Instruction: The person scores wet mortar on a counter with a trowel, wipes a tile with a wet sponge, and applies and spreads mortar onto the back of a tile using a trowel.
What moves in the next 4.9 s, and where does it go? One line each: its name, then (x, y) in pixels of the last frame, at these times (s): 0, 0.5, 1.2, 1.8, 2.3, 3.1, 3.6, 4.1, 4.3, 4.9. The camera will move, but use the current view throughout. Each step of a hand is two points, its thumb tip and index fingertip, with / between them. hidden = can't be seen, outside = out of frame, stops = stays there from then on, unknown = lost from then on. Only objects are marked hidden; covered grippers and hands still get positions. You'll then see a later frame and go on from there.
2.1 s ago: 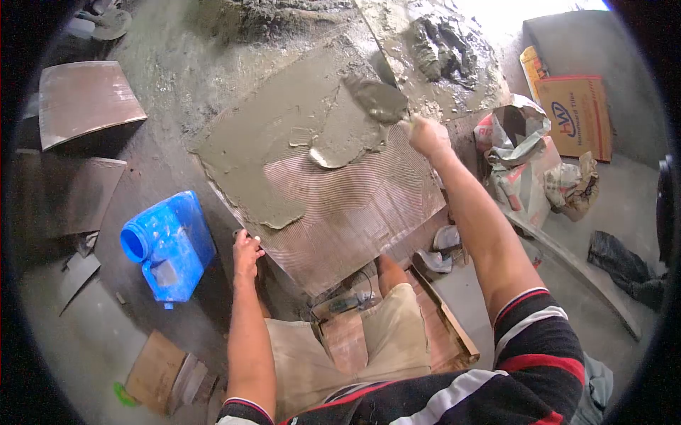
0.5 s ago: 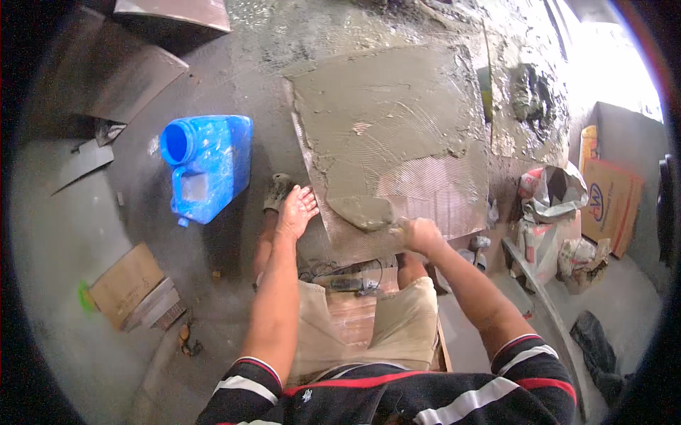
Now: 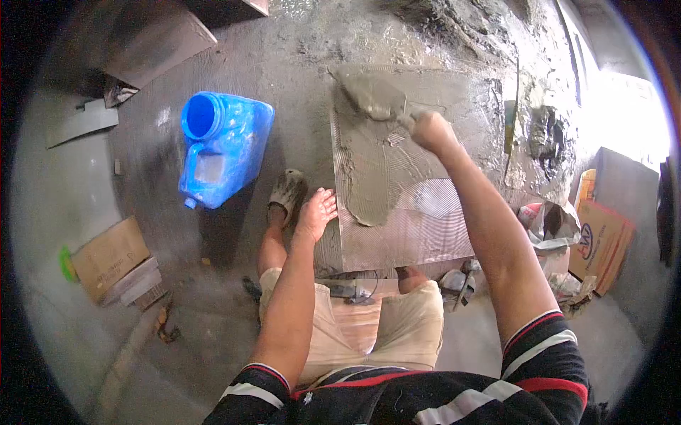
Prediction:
metal trowel: (381, 100) (381, 184) (401, 226) (480, 184) (422, 151) (559, 203) (548, 179) (523, 222) (511, 227) (523, 206)
large square tile with mortar: (415, 168) (414, 164) (417, 170) (424, 165) (421, 164) (431, 162) (427, 161) (426, 163) (427, 164) (432, 163)
left hand: (320, 188)/(333, 191) (318, 195)/(332, 199) (340, 210)/(343, 203) (345, 215)/(346, 208) (344, 215)/(346, 210) (352, 214)/(353, 210) (350, 214)/(349, 210) (347, 215)/(348, 209) (345, 215)/(344, 211) (350, 216)/(351, 211)
right hand: (405, 118)/(410, 116) (408, 197)/(410, 193) (425, 246)/(429, 239) (472, 204)/(469, 206) (420, 173)/(417, 182) (554, 214)/(553, 218) (544, 189)/(539, 195) (507, 245)/(510, 244) (496, 255)/(499, 253) (517, 225)/(515, 226)

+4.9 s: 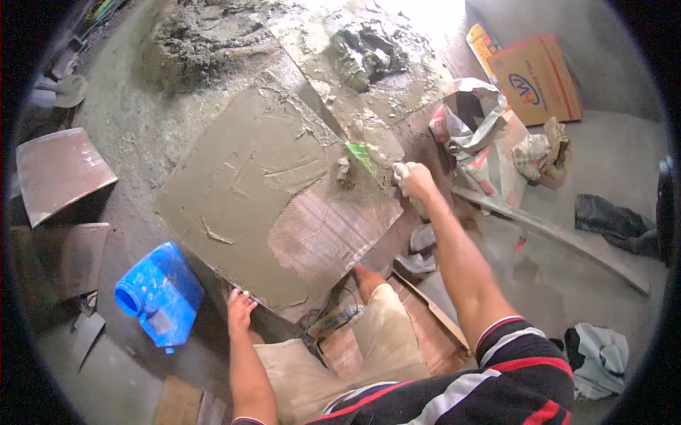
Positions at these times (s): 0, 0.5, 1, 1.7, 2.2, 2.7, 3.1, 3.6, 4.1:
metal trowel: (385, 149) (358, 104) (381, 213) (391, 238) (394, 248) (347, 271) (384, 235) (316, 302) (358, 236)
large square tile with mortar: (277, 193) (277, 188) (271, 198) (294, 204) (286, 206) (284, 207) (284, 210) (280, 214) (275, 208)
right hand: (394, 172)/(396, 173) (378, 118)/(382, 118) (391, 244)/(399, 242) (399, 265)/(402, 264) (403, 271)/(402, 268) (368, 287)/(373, 286) (401, 258)/(399, 255) (336, 317)/(346, 315) (373, 261)/(380, 259)

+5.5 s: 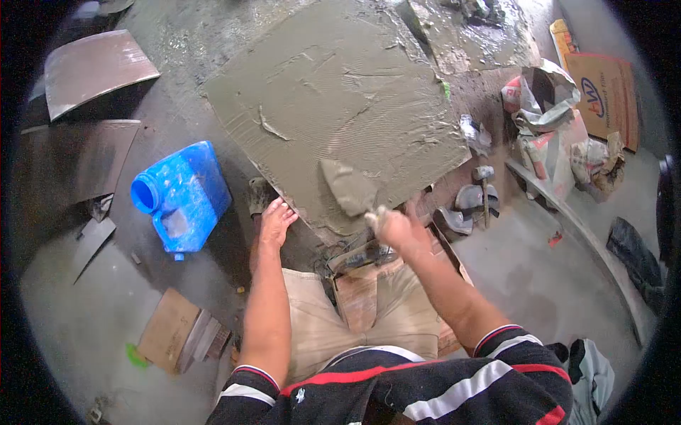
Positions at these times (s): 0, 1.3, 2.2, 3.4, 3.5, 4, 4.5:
metal trowel: (353, 191) (344, 230) (323, 177) (364, 170) (393, 135) (344, 92) (358, 133)
left hand: (285, 203)/(288, 195) (283, 211)/(291, 209) (279, 215)/(289, 213) (256, 228)/(261, 225) (255, 247)/(253, 242) (277, 262)/(254, 255) (277, 256)/(252, 250)
right hand: (369, 215)/(382, 216) (373, 241)/(383, 232) (364, 177)/(365, 172) (404, 183)/(407, 174) (418, 158)/(424, 150) (364, 117)/(375, 120) (382, 157)/(391, 159)

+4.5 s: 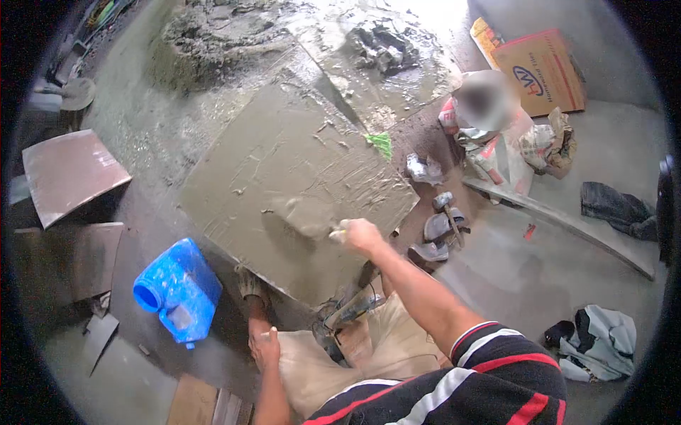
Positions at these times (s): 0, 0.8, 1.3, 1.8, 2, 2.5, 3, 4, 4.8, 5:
metal trowel: (311, 219) (412, 77) (406, 106) (346, 192) (330, 231) (296, 245) (339, 223) (382, 211) (286, 184) (298, 127)
left hand: (274, 331)/(252, 329) (297, 317)/(275, 315) (285, 327)/(265, 320) (270, 338)/(256, 336) (268, 339)/(252, 335) (272, 341)/(256, 339) (273, 338)/(260, 338) (267, 339)/(254, 338) (260, 339)/(248, 338) (260, 339)/(249, 338)
right hand: (334, 234)/(343, 231) (419, 94)/(425, 95) (419, 132)/(416, 136) (367, 211)/(375, 212) (348, 249)/(357, 248) (317, 262)/(327, 260) (363, 244)/(373, 242) (377, 233)/(375, 240) (327, 183)/(325, 176) (322, 145)/(330, 139)

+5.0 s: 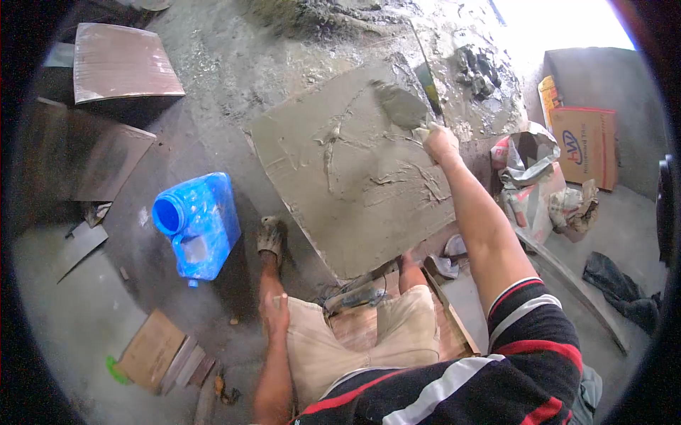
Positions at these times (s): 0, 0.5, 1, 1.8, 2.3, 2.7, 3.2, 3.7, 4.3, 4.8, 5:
metal trowel: (404, 108) (376, 111) (353, 138) (327, 116) (379, 76) (290, 150) (422, 132) (464, 144) (477, 107) (469, 159) (418, 204)
left hand: (284, 296)/(268, 292) (282, 294)/(267, 292) (282, 295)/(265, 292) (280, 295)/(263, 290) (275, 295)/(261, 294) (277, 296)/(261, 293) (285, 291)/(270, 288) (302, 285)/(285, 281) (317, 285)/(297, 286) (305, 290)/(288, 283) (299, 293)/(283, 286)
right hand: (421, 132)/(426, 130) (390, 130)/(398, 136) (364, 162)/(366, 166) (349, 134)/(355, 140) (391, 95)/(395, 97) (312, 172)/(320, 170) (426, 155)/(429, 155) (468, 173)/(471, 175) (481, 131)/(486, 130) (472, 190)/(472, 190) (434, 231)/(438, 226)

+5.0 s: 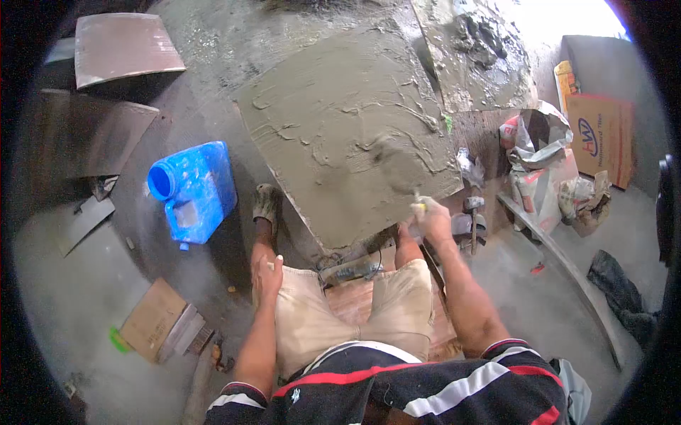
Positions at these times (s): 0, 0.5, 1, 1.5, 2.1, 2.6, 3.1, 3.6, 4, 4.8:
metal trowel: (403, 172) (342, 220) (367, 209) (346, 193) (403, 144) (347, 229) (450, 193) (345, 251) (407, 106) (397, 87)
left hand: (279, 258)/(264, 251) (269, 264)/(256, 263) (273, 263)/(260, 260) (273, 262)/(260, 259) (266, 262)/(255, 260) (267, 262)/(255, 258) (273, 260)/(260, 257) (266, 262)/(253, 258) (264, 262)/(252, 258) (259, 259)/(250, 255)
right hand: (419, 202)/(424, 197) (361, 245)/(370, 243) (389, 232)/(396, 226) (364, 216)/(370, 216) (418, 168)/(426, 165) (366, 250)/(373, 249) (449, 226)/(451, 216) (371, 269)/(377, 265) (413, 135)/(420, 138) (420, 110)/(425, 114)

